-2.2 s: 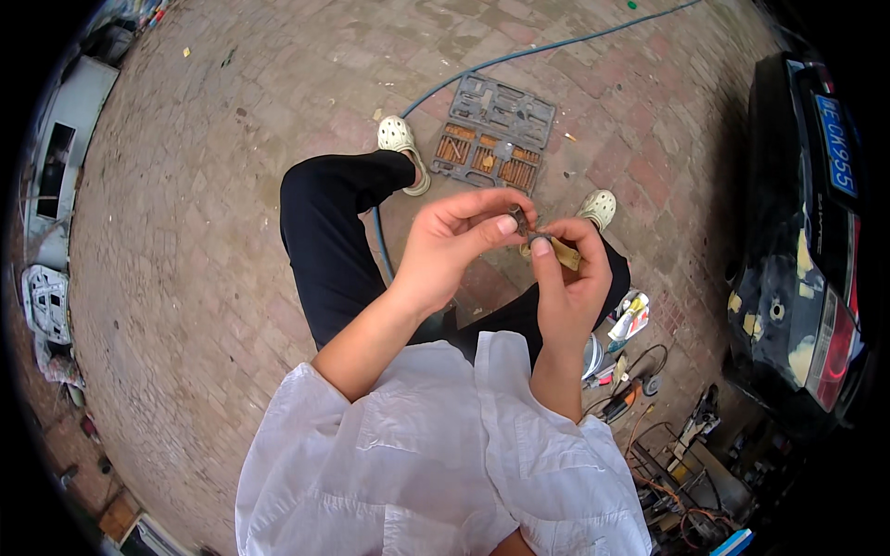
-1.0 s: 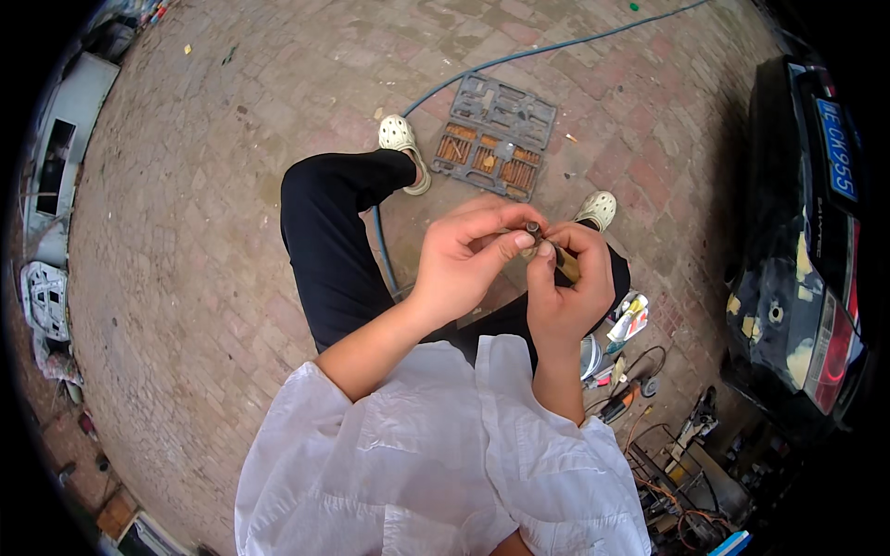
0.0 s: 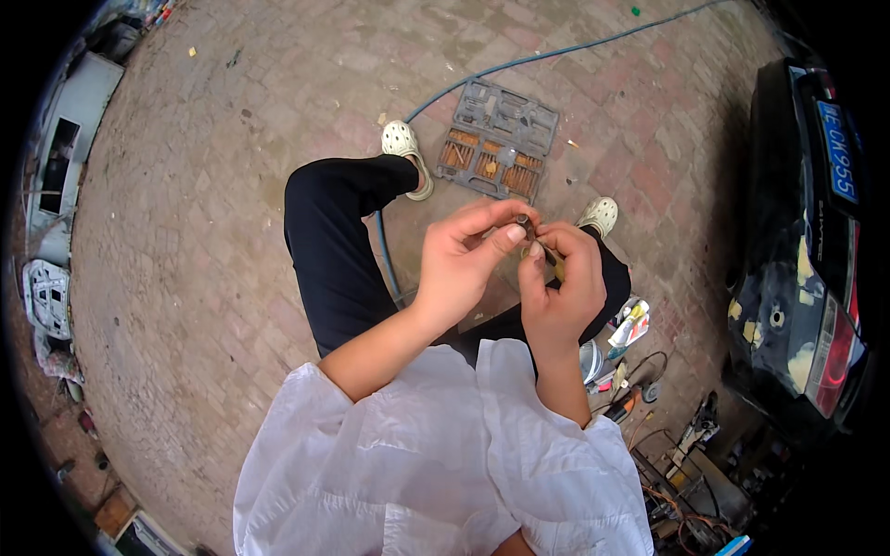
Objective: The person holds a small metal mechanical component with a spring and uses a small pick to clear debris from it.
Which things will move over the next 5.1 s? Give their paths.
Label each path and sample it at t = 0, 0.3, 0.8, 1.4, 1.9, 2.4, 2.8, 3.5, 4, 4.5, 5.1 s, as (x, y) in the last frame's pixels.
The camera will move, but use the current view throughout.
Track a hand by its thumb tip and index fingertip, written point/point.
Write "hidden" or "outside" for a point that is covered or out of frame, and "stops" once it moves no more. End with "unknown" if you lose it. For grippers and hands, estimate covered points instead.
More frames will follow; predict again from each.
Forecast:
folded tan and gray sandpaper: (553, 261) (568, 264) (558, 258) (565, 262) (560, 270) (559, 267) (543, 266) (557, 265) (568, 267) (561, 271) (567, 275)
left hand: (520, 230)/(530, 210) (515, 219)/(529, 204) (514, 231)/(528, 215) (522, 242)/(538, 221) (526, 247)/(536, 229) (527, 242)/(538, 224) (518, 232)/(531, 215) (527, 245)/(542, 227) (517, 228)/(535, 206) (528, 243)/(543, 212) (527, 241)/(539, 209)
right hand: (532, 245)/(549, 239) (545, 246)/(557, 243) (573, 238)/(561, 233) (553, 256)/(558, 246) (540, 256)/(557, 251) (539, 255)/(557, 250) (527, 259)/(541, 253) (540, 253)/(553, 246) (551, 252)/(555, 247) (542, 252)/(555, 253) (542, 256)/(558, 255)

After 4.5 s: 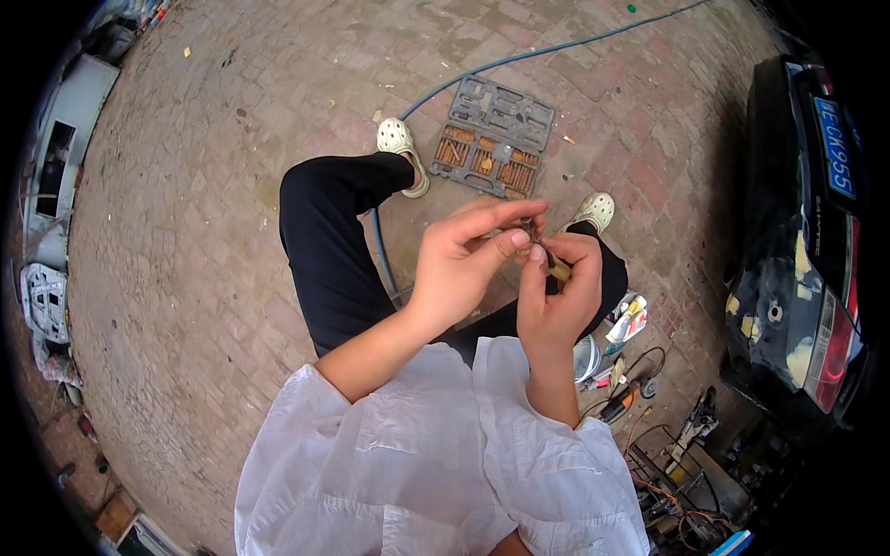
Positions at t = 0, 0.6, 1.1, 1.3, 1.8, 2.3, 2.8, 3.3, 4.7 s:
left hand: (524, 239)/(539, 208) (523, 236)/(535, 205) (523, 245)/(534, 216) (521, 245)/(532, 217) (521, 246)/(528, 218) (517, 247)/(527, 222) (518, 249)/(529, 222) (519, 252)/(531, 224) (507, 238)/(523, 211)

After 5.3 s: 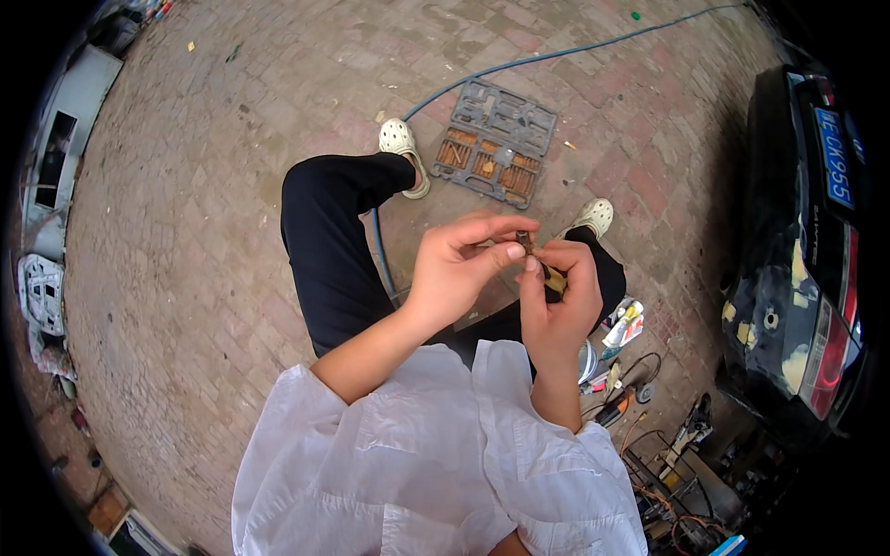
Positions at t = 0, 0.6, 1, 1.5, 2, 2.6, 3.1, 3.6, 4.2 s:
left hand: (518, 255)/(532, 227) (522, 257)/(536, 229) (518, 237)/(532, 209) (522, 247)/(535, 223) (521, 241)/(533, 214) (518, 249)/(530, 225) unknown

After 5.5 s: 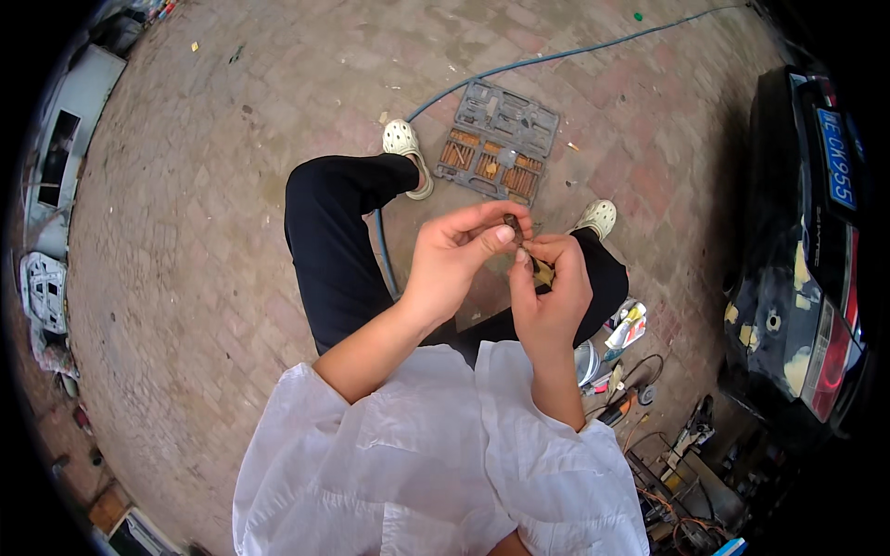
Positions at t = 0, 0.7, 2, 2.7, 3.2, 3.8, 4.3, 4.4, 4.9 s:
folded tan and gray sandpaper: (541, 272) hidden (542, 274) (543, 271) (547, 272) (552, 252) (558, 241) (564, 237) (558, 234)
left hand: (512, 234)/(523, 213) (516, 237)/(528, 214) (512, 239)/(524, 221) (510, 237)/(522, 217) (515, 240)/(527, 219) (496, 213)/(510, 199) (513, 234)/(522, 213) (513, 237)/(524, 215) (515, 246)/(528, 224)

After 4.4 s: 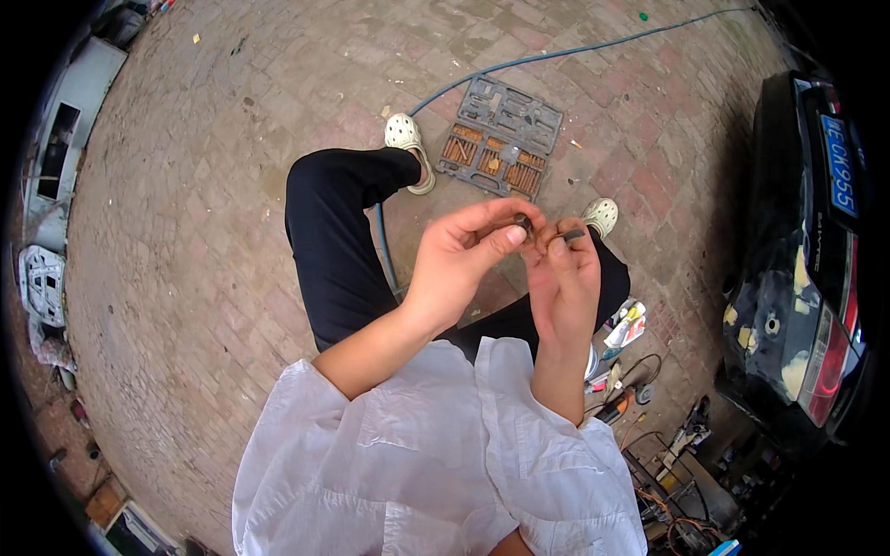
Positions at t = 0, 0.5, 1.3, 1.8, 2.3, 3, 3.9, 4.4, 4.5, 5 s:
small dark metal cylindrical component: (524, 227) (520, 238) hidden hidden hidden hidden (507, 245) (492, 253) (498, 263) (510, 253)
folded tan and gray sandpaper: (570, 235) (563, 232) (537, 234) (530, 255) (510, 255) hidden (525, 247) (530, 271) (535, 280) (545, 275)
small tan sandpaper scrap: hidden hidden hidden hidden (497, 239) (475, 188) (482, 127) stops
left hand: (519, 234)/(530, 212) (520, 243)/(534, 222) (520, 250)/(526, 220) (513, 236)/(506, 229) (490, 217)/(494, 239) (469, 197)/(474, 207) (507, 249)/(505, 234) (485, 238)/(512, 232) (488, 248)/(512, 235) (496, 254)/(516, 229)
right hand: (555, 246)/(561, 229) (570, 234)/(566, 219) (549, 245)/(546, 235) (531, 244)/(534, 237) (500, 238)/(504, 243) (502, 183)/(498, 183) (527, 252)/(526, 240) (526, 278)/(531, 261) (524, 288)/(536, 266) (533, 284)/(551, 262)

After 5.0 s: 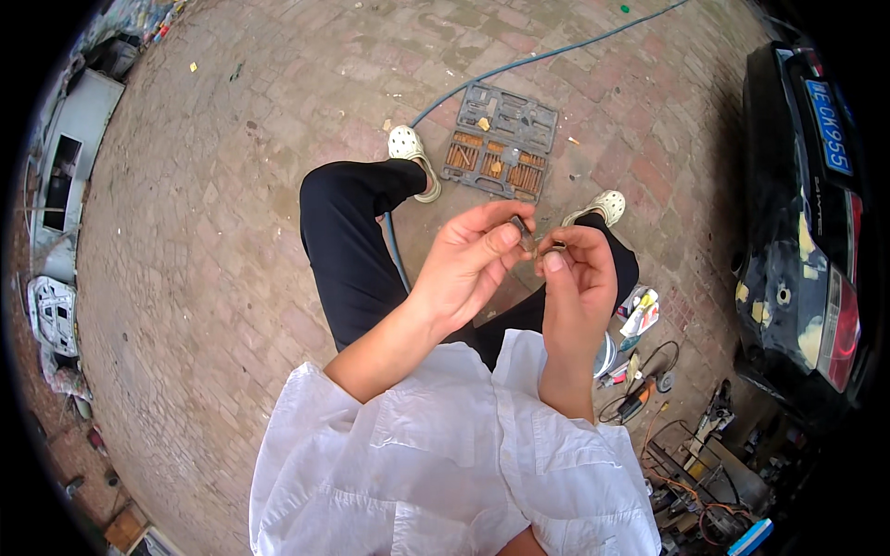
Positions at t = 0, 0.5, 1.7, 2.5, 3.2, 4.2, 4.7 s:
folded tan and gray sandpaper: (556, 249) (546, 255) (547, 263) (543, 262) (542, 256) (538, 258) (543, 245)
left hand: (509, 230)/(525, 208) (511, 242)/(520, 217) (526, 252)/(530, 232) (526, 252)/(526, 232) (524, 250)/(525, 230) (520, 244)/(523, 226) (509, 225)/(525, 205)
right hand: (546, 258)/(561, 236) (535, 264)/(552, 250) (543, 268)/(561, 266) (538, 266)/(554, 267) (537, 262)/(553, 269) (534, 264)/(547, 268) (540, 254)/(555, 249)

